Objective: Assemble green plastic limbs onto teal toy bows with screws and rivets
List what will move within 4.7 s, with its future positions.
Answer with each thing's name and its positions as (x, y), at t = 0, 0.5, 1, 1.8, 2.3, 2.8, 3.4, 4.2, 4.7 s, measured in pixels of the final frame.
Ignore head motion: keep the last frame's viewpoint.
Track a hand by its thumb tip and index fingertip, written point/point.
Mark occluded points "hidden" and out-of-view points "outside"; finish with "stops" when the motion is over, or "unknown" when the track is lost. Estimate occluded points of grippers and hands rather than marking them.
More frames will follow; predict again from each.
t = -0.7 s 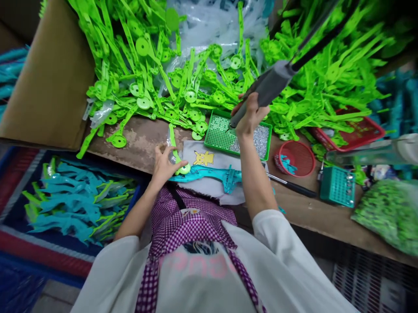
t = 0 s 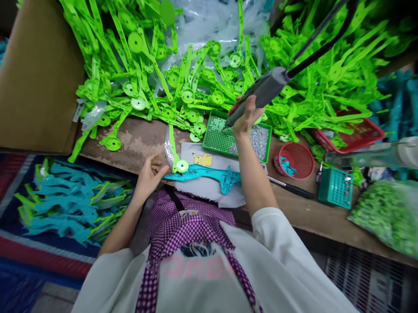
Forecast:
gray electric screwdriver: (260, 93) (259, 93) (261, 117) (158, 178) (149, 163) (154, 160) (224, 104) (174, 29) (174, 29)
teal toy bow body: (225, 178) (225, 178) (225, 178) (225, 178) (225, 178) (225, 178) (225, 178) (210, 172) (210, 170)
green plastic bow limb: (174, 152) (174, 152) (175, 152) (173, 149) hidden hidden (165, 149) (152, 143) (153, 140)
thin red wire: hidden hidden hidden hidden hidden hidden hidden (205, 186) (230, 172)
left hand: (168, 166)/(159, 153) (173, 145)/(172, 142) (183, 172)/(187, 160) (184, 163)/(182, 160) unknown
right hand: (252, 95)/(235, 99) (251, 92)/(236, 100) (251, 124)/(223, 117) (179, 174)/(172, 159) (149, 171)/(161, 163) (163, 164)/(165, 157) (199, 123)/(202, 112) (205, 193)/(211, 193) (244, 169)/(247, 176)

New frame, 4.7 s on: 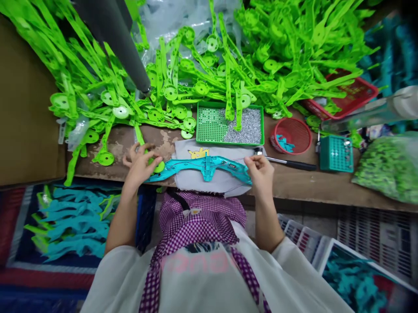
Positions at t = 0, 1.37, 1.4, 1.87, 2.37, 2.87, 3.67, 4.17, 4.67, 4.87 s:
teal toy bow body: (208, 166) (222, 177) (222, 176) (217, 174) (217, 171) stops
thin red wire: (229, 163) (245, 164) (243, 164) (215, 161) (213, 160) (219, 161) hidden hidden hidden hidden
left hand: (161, 158)/(160, 161) (160, 157)/(157, 157) (160, 157)/(157, 157) (201, 162)/(201, 162) (199, 166)/(201, 166) (202, 173)/(202, 170) (198, 172)/(202, 170) (197, 172)/(202, 171) (194, 175)/(203, 169) (183, 183)/(185, 172)
right hand: (242, 158)/(246, 163) (287, 141)/(278, 144) (283, 132)/(274, 133) (213, 168)/(208, 163) (218, 167)/(216, 165) (227, 161)/(225, 158) (221, 158)/(219, 160) (220, 175)/(223, 178) (219, 152)/(216, 155) (220, 153)/(218, 155)

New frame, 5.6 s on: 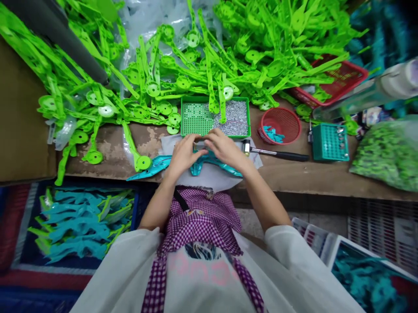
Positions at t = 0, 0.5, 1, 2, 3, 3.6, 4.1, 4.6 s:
teal toy bow body: (197, 163) (199, 158) (197, 159) (197, 156) (204, 157) (199, 158) (199, 158) (196, 153)
thin red wire: hidden (225, 150) (226, 128) (188, 111) hidden hidden hidden (221, 165)
left hand: (204, 149)/(203, 141) (205, 147)/(207, 144) (196, 148)/(197, 144) (189, 152)/(186, 146) (212, 153)/(214, 155) (213, 106)/(211, 100) (217, 138)/(224, 137) (214, 165)/(230, 156)
right hand: (206, 141)/(202, 142) (255, 155)/(256, 160) (286, 135)/(286, 130) (223, 164)/(222, 159) (219, 161)/(218, 155) (237, 108)/(235, 108) (276, 140)/(272, 131) (273, 153)/(270, 150)

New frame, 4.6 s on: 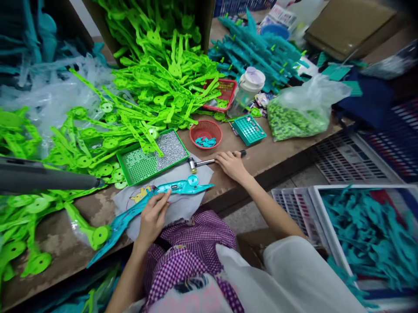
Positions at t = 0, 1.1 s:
small hammer with black handle: (217, 160) (258, 164)
left hand: (168, 204)/(172, 191) (166, 213)/(166, 200)
right hand: (217, 162)/(215, 160) (194, 196)/(189, 190)

